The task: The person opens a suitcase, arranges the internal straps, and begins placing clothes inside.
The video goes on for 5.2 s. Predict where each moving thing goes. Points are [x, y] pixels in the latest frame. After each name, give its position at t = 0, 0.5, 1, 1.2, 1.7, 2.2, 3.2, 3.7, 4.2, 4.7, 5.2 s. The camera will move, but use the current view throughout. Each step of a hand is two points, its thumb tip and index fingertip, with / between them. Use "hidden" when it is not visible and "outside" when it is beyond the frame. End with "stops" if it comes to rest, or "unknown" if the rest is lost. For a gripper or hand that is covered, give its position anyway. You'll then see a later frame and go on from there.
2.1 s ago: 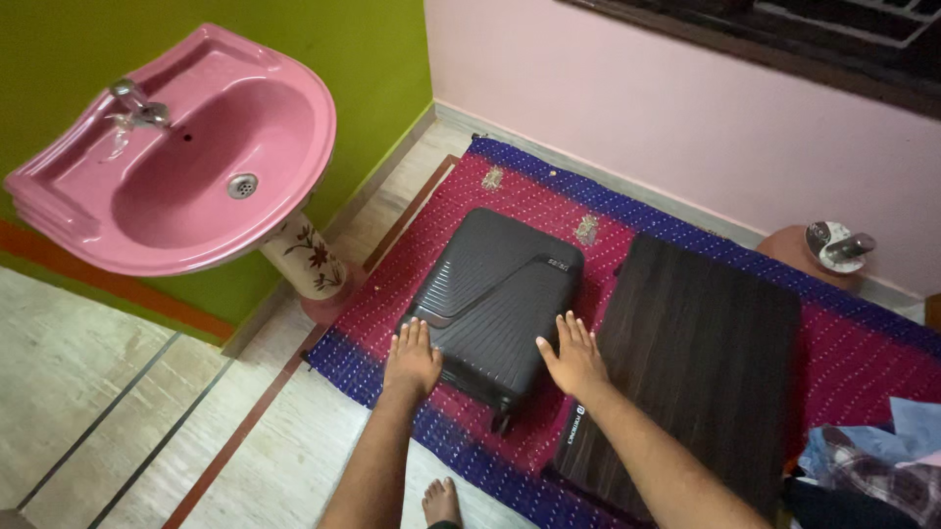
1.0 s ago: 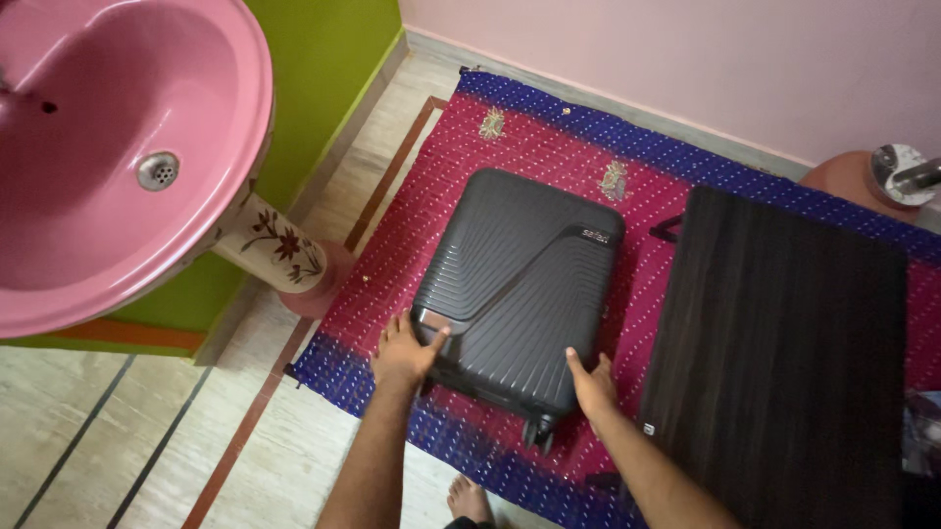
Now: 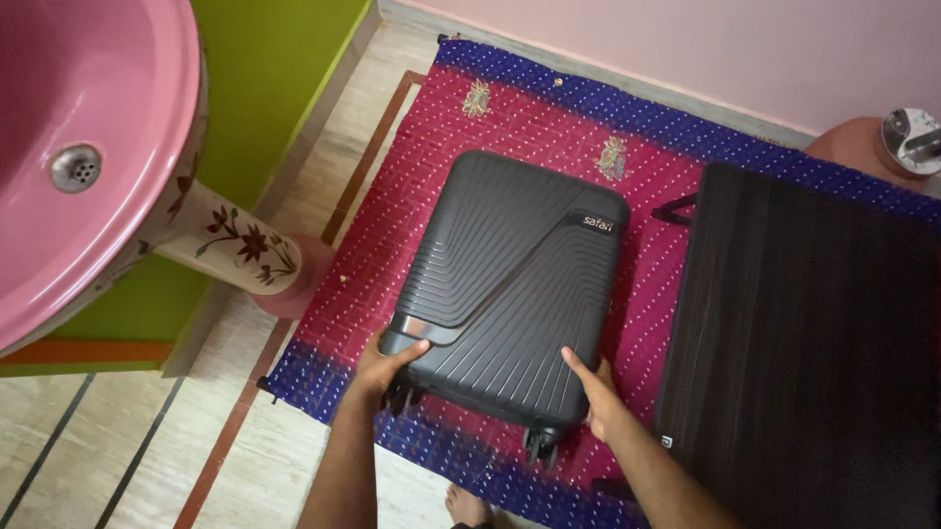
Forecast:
dark grey hard-shell suitcase: [509, 285] [505, 283] [506, 279] [507, 279] [500, 295] [495, 313] [575, 363] [740, 407] [881, 470] [895, 477] [889, 465]
left hand: [425, 347]/[406, 328] [420, 342]/[403, 323] [414, 342]/[400, 319] [417, 343]/[403, 323] [409, 362]/[399, 341] [392, 404]/[380, 375] [421, 490]/[398, 435] [559, 499]/[524, 435] [687, 524]/[636, 455] outside/[682, 477] outside/[677, 466]
right hand: [567, 352]/[587, 350] [564, 350]/[586, 340] [569, 346]/[588, 336] [568, 346]/[586, 334] [567, 360]/[573, 348] [579, 384]/[585, 365] [710, 485]/[707, 426] outside/[855, 505] outside outside outside

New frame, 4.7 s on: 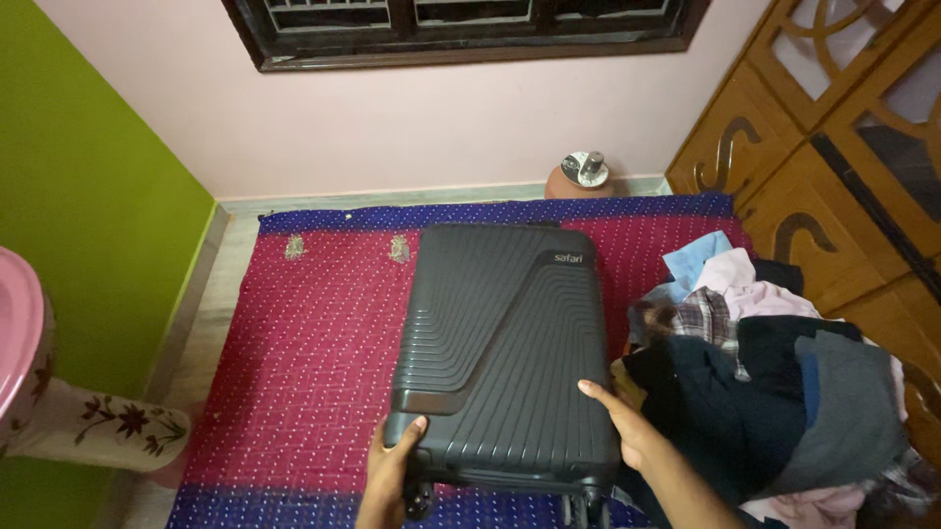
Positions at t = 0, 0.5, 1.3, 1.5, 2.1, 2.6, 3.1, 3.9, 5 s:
dark grey hard-shell suitcase: [506, 348] [505, 344] [510, 335] [510, 331] [518, 334] [525, 336] [534, 338] [536, 343] [527, 333]
left hand: [420, 422]/[406, 413] [423, 421]/[406, 410] [415, 379]/[411, 375] [413, 369]/[408, 365] [413, 345]/[388, 336] [422, 327]/[381, 321] [428, 309]/[392, 300] [434, 304]/[404, 279] [487, 361]/[454, 322]
right hand: [585, 384]/[581, 389] [583, 381]/[580, 388] [575, 389]/[584, 390] [571, 389]/[577, 393] [557, 397]/[599, 397] [548, 406]/[585, 404] [526, 422]/[547, 411] [497, 401]/[513, 414] [476, 416]/[498, 413]

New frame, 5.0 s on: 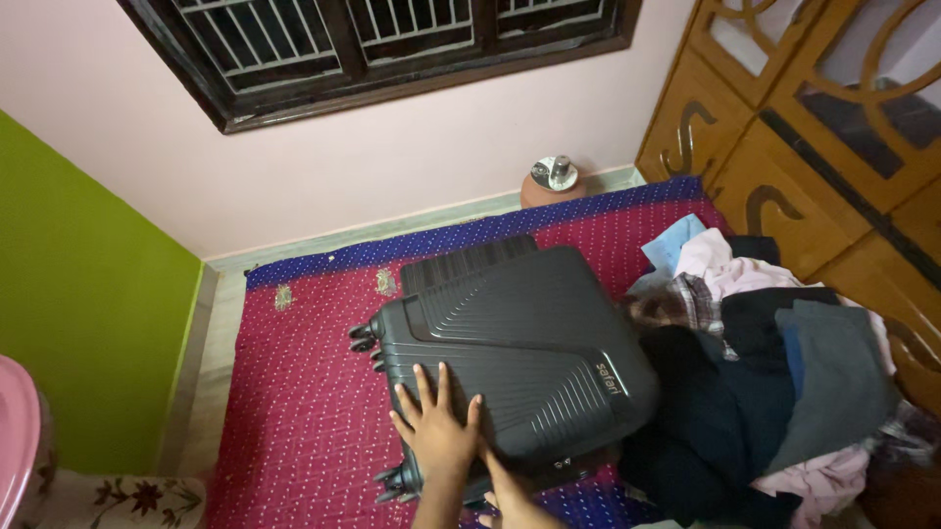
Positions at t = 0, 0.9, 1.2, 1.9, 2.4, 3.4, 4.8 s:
dark grey hard-shell suitcase: [515, 360] [510, 359] [510, 366] [512, 379] stops
left hand: [478, 398]/[440, 363] [518, 469]/[454, 385] [518, 478]/[456, 393] [511, 489]/[453, 399] [523, 491]/[502, 408] [524, 494]/[504, 412] [523, 499]/[505, 418]
right hand: [477, 453]/[500, 444] [551, 460]/[573, 453] [555, 466]/[566, 453] [550, 477]/[549, 472] [566, 485]/[571, 487] [641, 467]/[647, 465] [662, 451]/[663, 447]

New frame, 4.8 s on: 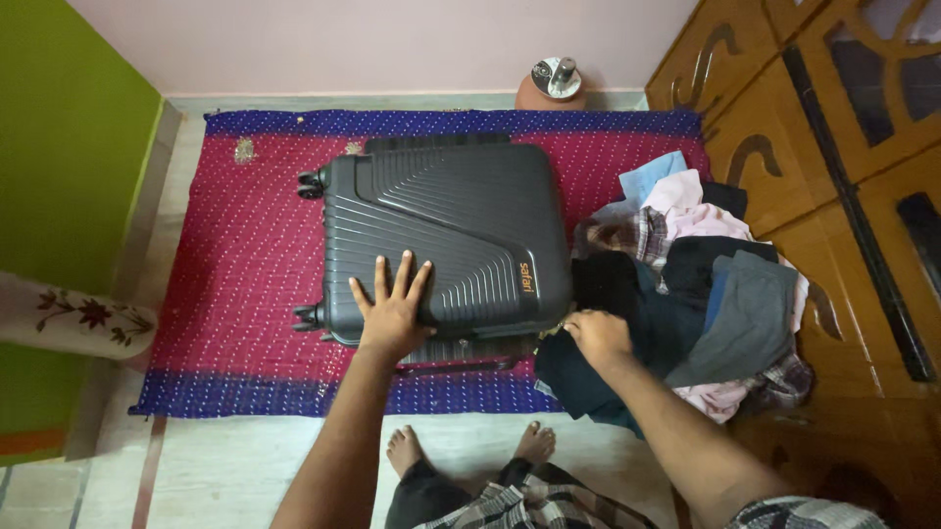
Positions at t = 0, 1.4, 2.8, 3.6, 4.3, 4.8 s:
left hand: [429, 335]/[428, 264] [449, 337]/[443, 256] [465, 314]/[496, 262] [470, 326]/[495, 265] [470, 327]/[495, 263] [483, 326]/[509, 260]
right hand: [567, 327]/[570, 326] [571, 329]/[571, 321] [574, 325]/[573, 322] [594, 309]/[591, 310] [593, 306]/[588, 306] [584, 314]/[585, 310]

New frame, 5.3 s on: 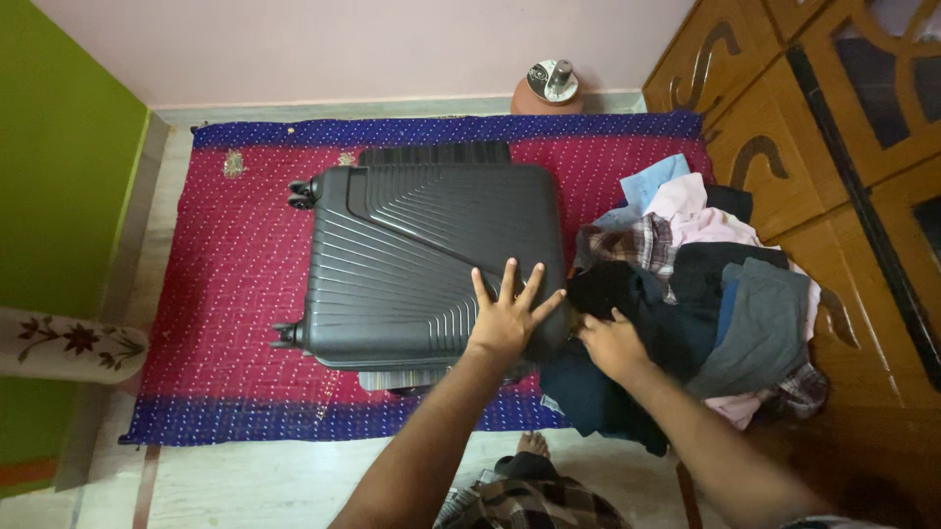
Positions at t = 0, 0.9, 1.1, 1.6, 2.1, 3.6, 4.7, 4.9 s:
left hand: [527, 327]/[566, 288] [523, 338]/[561, 289] [514, 335]/[561, 289] [518, 325]/[557, 282] [517, 329]/[555, 280] [514, 355]/[544, 291] [453, 346]/[478, 299] [443, 348]/[465, 304]
right hand: [584, 339]/[581, 336] [578, 227]/[580, 231] [579, 205]/[578, 208] [558, 164]/[560, 167] [508, 157]/[513, 159] [528, 237]/[521, 208] [506, 350]/[508, 301] [489, 355]/[484, 306]

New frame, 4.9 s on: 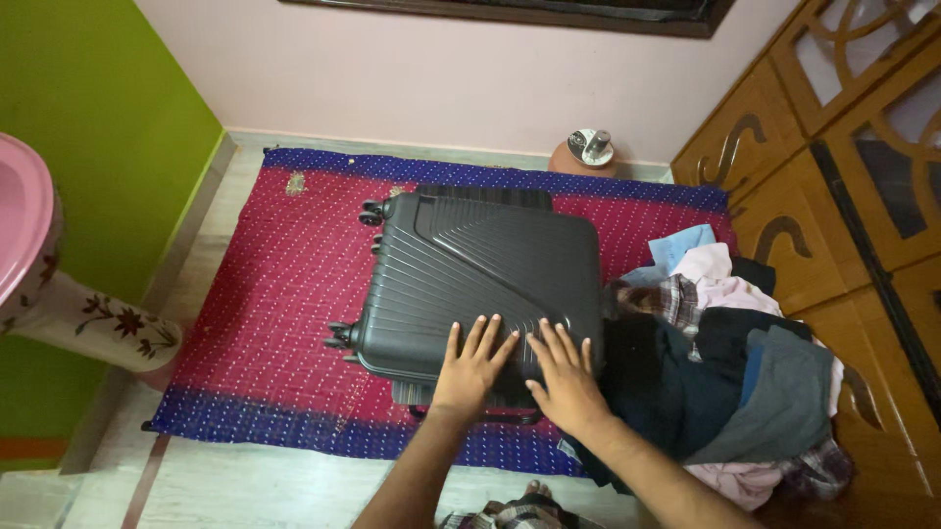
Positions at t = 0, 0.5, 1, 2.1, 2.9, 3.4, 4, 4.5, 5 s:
left hand: [486, 371]/[513, 331] [479, 379]/[485, 329] [487, 418]/[462, 411] [473, 400]/[472, 408] [422, 401]/[426, 406] [383, 392]/[393, 396] [384, 385]/[362, 356] [383, 384]/[368, 357] [367, 384]/[374, 382]
right hand: [530, 384]/[531, 335] [505, 381]/[489, 329] [511, 383]/[496, 330] [517, 382]/[501, 333] [519, 383]/[502, 333] [521, 383]/[505, 334] [526, 381]/[510, 333] [498, 382]/[499, 328] [480, 381]/[465, 315]

